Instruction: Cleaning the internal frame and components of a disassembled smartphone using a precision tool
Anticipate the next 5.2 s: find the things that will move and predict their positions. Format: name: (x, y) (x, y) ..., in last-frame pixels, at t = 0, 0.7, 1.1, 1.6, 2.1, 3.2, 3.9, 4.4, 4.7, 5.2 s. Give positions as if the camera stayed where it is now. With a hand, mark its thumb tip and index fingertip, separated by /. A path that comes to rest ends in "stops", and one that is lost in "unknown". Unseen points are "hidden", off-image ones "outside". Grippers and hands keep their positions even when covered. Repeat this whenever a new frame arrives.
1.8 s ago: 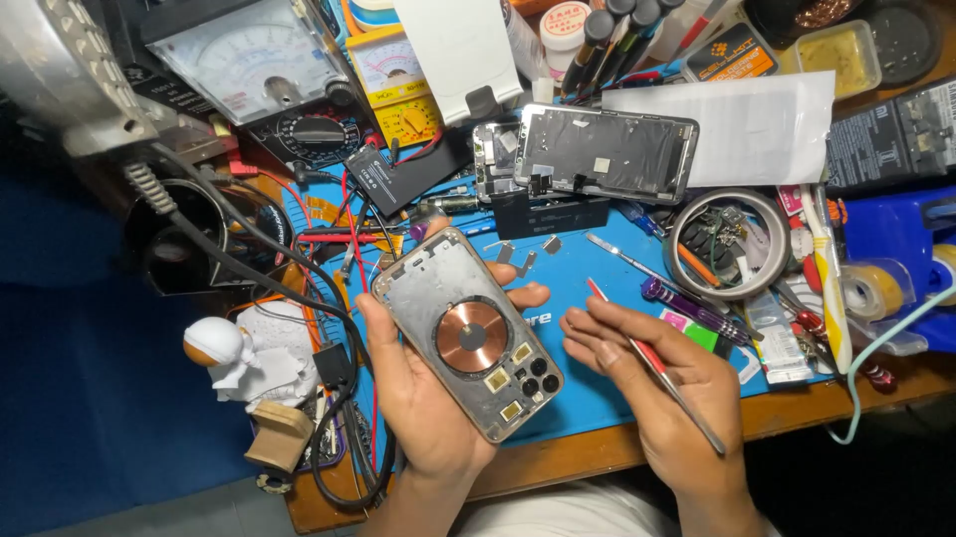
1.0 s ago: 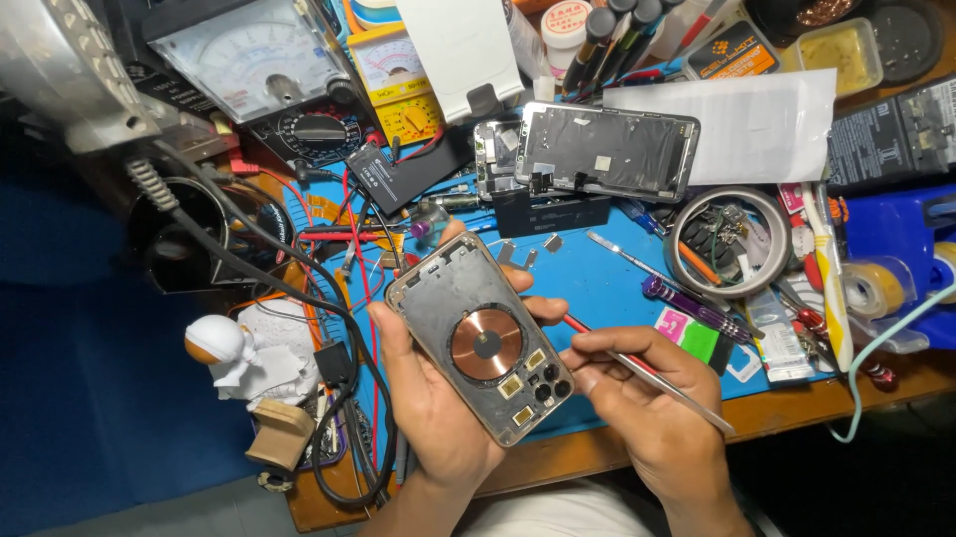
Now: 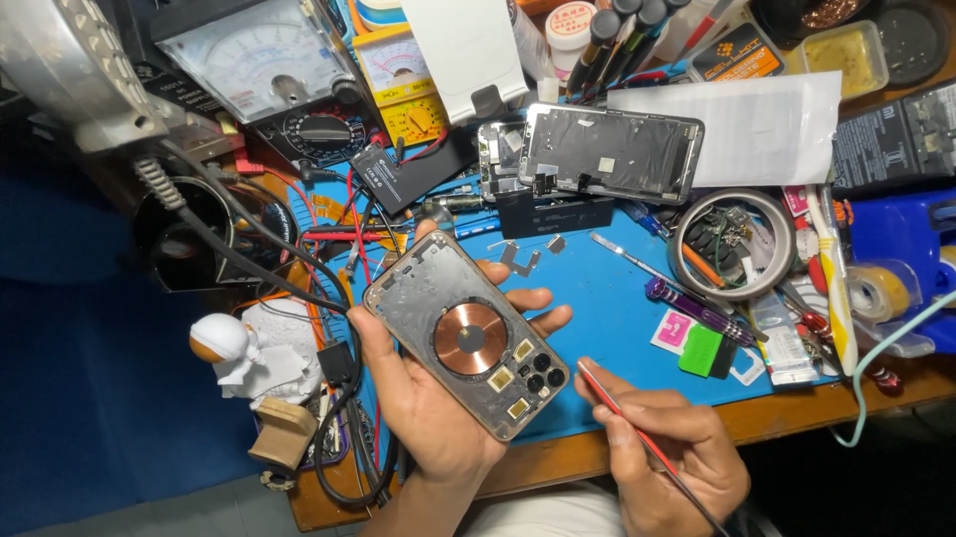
smartphone housing with copper coil: (466, 334) (455, 330) (466, 329) (555, 378) (555, 384) (472, 349) (537, 360) (514, 341) (493, 335) (482, 335)
metal tweezers with red grip: (653, 447) (672, 422) (731, 383) (686, 342) (693, 379) hidden hidden (697, 324) (806, 422) (701, 401)
left hand: (356, 320)/(431, 232) (350, 317)/(436, 238) (367, 298)/(466, 242) (474, 303)/(636, 290) (481, 300)/(644, 309) (373, 301)/(486, 253) (452, 291)/(592, 273) (424, 282)/(548, 254) (397, 286)/(517, 246) (384, 292)/(496, 242)
right hand: (609, 423)/(624, 413) (616, 395)/(629, 384) (671, 365)/(672, 342) (737, 324)/(674, 316) (827, 425)/(663, 338) (629, 369)/(615, 351) (618, 349)/(615, 316) (687, 330)/(683, 296) (830, 402)/(809, 375) (675, 383)/(686, 357)

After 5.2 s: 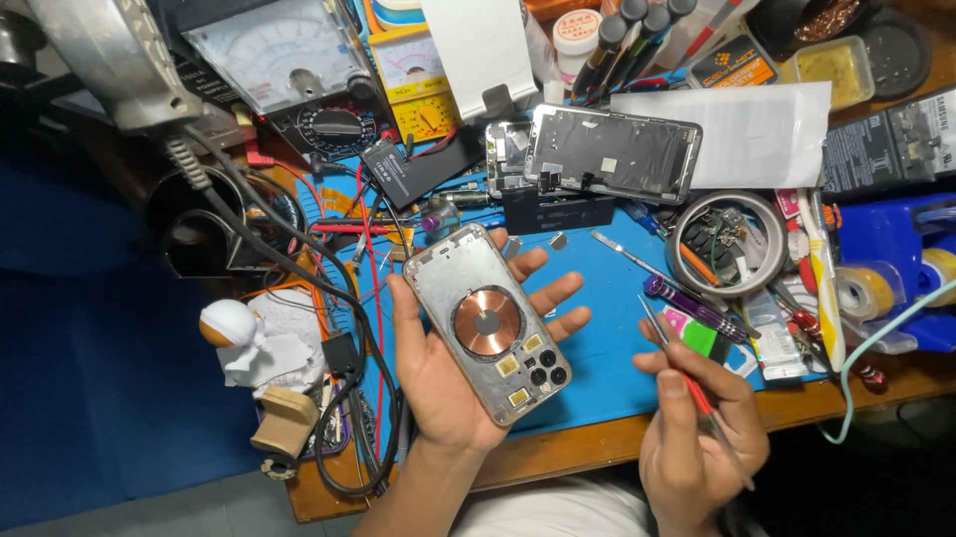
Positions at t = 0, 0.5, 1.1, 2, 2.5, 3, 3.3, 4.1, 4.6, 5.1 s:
metal tweezers with red grip: (696, 392) (668, 423) (661, 438) (630, 436) (665, 425) (647, 425) (631, 423) (622, 420) stops
left hand: (393, 281)/(502, 235) (378, 288)/(484, 231) (382, 282)/(486, 230) (383, 275)/(490, 230) (385, 277)/(493, 232) (371, 291)/(482, 231) (377, 287)/(480, 234) (369, 298)/(477, 234) stops
right hand: (671, 375)/(682, 351) (631, 406)/(657, 396) (630, 417)/(642, 408) (609, 428)/(608, 425) (643, 415)/(650, 403) (598, 395)/(634, 397) (592, 395)/(625, 398) (575, 388)/(603, 389) (569, 387)/(598, 389) (568, 383)/(590, 381)

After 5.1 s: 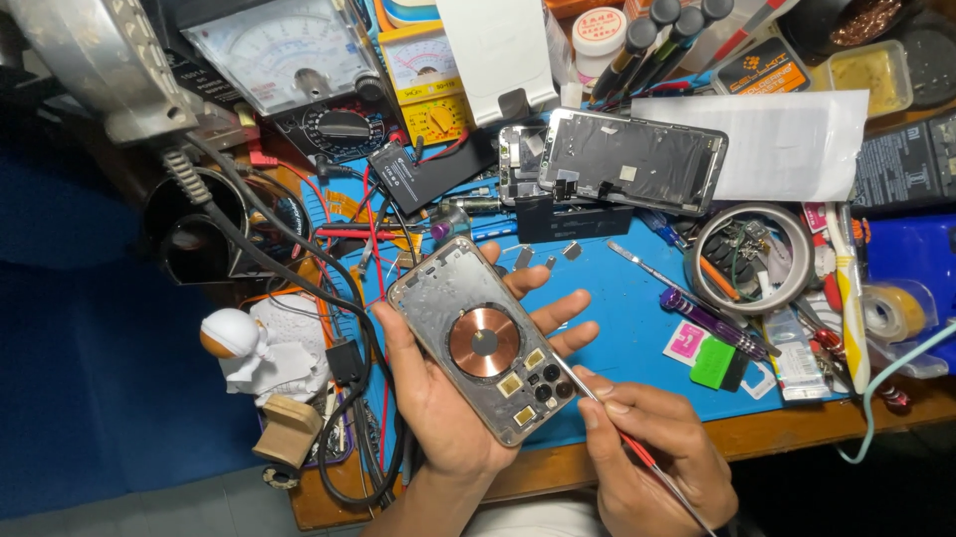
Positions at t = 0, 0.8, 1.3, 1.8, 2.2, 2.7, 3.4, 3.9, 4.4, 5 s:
left hand: (378, 312)/(493, 250) (380, 308)/(499, 252) (373, 318)/(494, 254) (374, 317)/(490, 252) (371, 324)/(488, 256) (373, 321)/(488, 256) (381, 314)/(492, 254) (364, 322)/(474, 253) (360, 325)/(471, 253) (356, 323)/(470, 253)
right hand: (581, 406)/(604, 405) (590, 419)/(620, 426) (585, 414)/(616, 424) (583, 414)/(614, 422) (579, 407)/(603, 410) (579, 411)/(605, 411) (576, 403)/(601, 413) (605, 410)/(632, 416) (588, 413)/(618, 420) (581, 415)/(613, 420)

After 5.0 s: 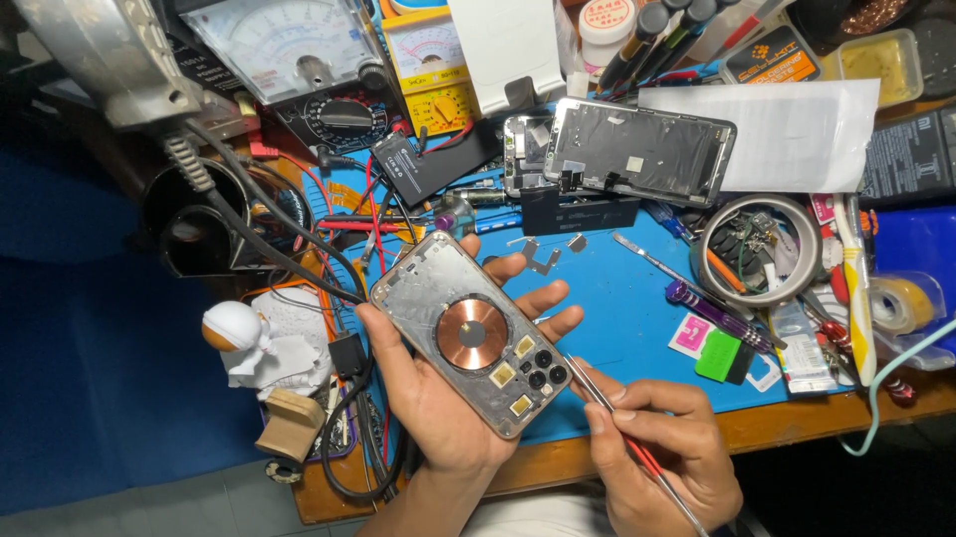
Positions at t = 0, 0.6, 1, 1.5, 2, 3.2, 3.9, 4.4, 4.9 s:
left hand: (361, 315)/(476, 243) (361, 314)/(477, 242) (362, 313)/(477, 242) (367, 308)/(479, 243) (377, 298)/(493, 248) (387, 297)/(504, 254) stops
right hand: (587, 407)/(620, 412) (586, 412)/(620, 412) (587, 411)/(619, 414) (575, 419)/(598, 423) (578, 427)/(600, 414) (572, 411)/(591, 408) (578, 417)/(596, 414) (573, 407)/(594, 403) (581, 411)/(602, 407)

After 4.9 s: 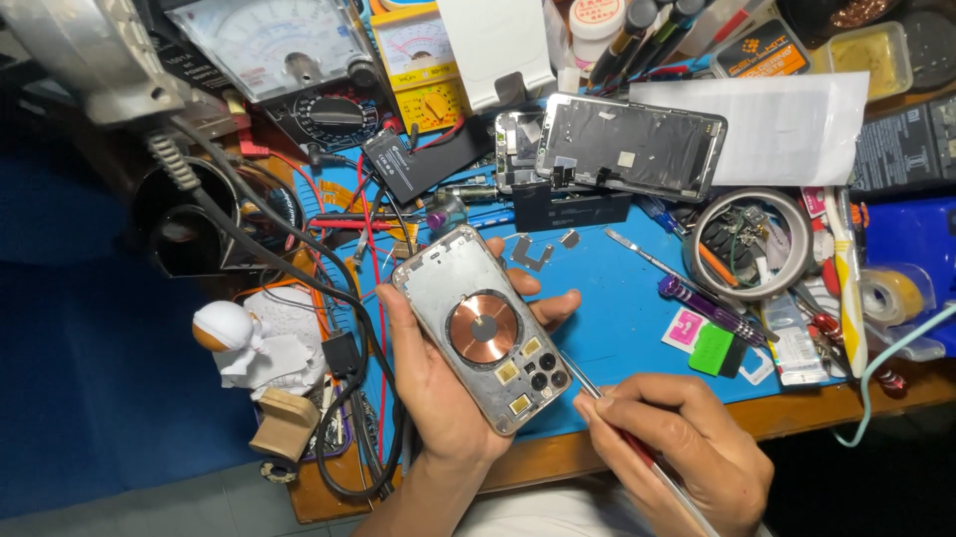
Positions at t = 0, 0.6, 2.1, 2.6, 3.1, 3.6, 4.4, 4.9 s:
left hand: (383, 291)/(499, 249) (372, 293)/(488, 247) (368, 299)/(489, 251) (367, 304)/(489, 253) (361, 305)/(479, 251) (364, 305)/(483, 250) stops
right hand: (575, 407)/(596, 402) (578, 419)/(603, 417) (567, 409)/(590, 401) (574, 411)/(598, 407) (584, 419)/(603, 417) (584, 421)/(604, 415) (581, 411)/(606, 423) (574, 406)/(602, 415)

